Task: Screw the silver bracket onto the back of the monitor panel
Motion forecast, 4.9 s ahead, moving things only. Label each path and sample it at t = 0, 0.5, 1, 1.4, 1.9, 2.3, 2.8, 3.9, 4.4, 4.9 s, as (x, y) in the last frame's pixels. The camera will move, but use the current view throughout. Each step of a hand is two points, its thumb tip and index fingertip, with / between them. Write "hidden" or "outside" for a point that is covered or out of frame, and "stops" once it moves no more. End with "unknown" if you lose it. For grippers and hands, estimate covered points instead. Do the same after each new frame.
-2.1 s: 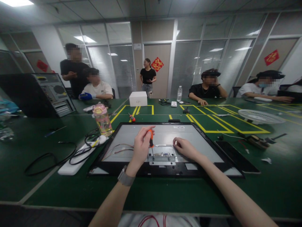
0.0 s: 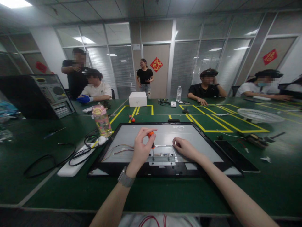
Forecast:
left hand: (153, 134)/(157, 131) (150, 133)/(156, 131) (151, 133)/(155, 131) (151, 134)/(155, 131) (150, 133)/(155, 130) (149, 133)/(154, 130) (149, 133)/(155, 131) (149, 132)/(154, 131) (150, 132)/(152, 132) (145, 132)/(154, 131)

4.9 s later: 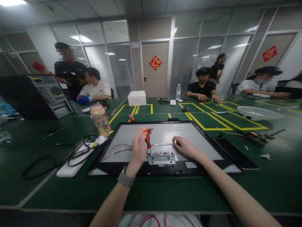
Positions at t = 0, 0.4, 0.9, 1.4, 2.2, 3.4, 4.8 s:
left hand: (144, 131)/(153, 130) (149, 132)/(153, 128) (151, 132)/(153, 130) (147, 131)/(152, 129) (150, 132)/(153, 129) stops

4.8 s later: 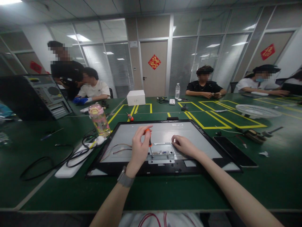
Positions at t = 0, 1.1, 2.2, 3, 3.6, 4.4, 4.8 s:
orange and black screwdriver: (150, 143) (154, 140) (161, 144) (166, 144) stops
left hand: (148, 131)/(153, 128) (152, 131)/(149, 127) (160, 137)/(158, 132) (166, 134)/(170, 132) (167, 135)/(169, 133) (164, 134)/(167, 130) (165, 134)/(167, 131)

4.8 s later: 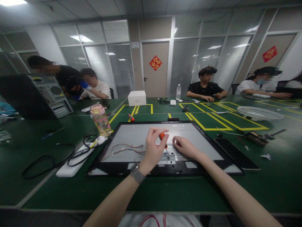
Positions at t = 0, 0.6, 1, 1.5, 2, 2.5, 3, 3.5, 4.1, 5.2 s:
left hand: (166, 135)/(169, 131) (160, 133)/(165, 126) (164, 134)/(168, 124) (166, 135)/(169, 128) (164, 134)/(168, 128) (167, 136)/(168, 131) (163, 135)/(169, 128) (165, 136)/(169, 128) (162, 134)/(166, 125) (164, 135)/(168, 127)

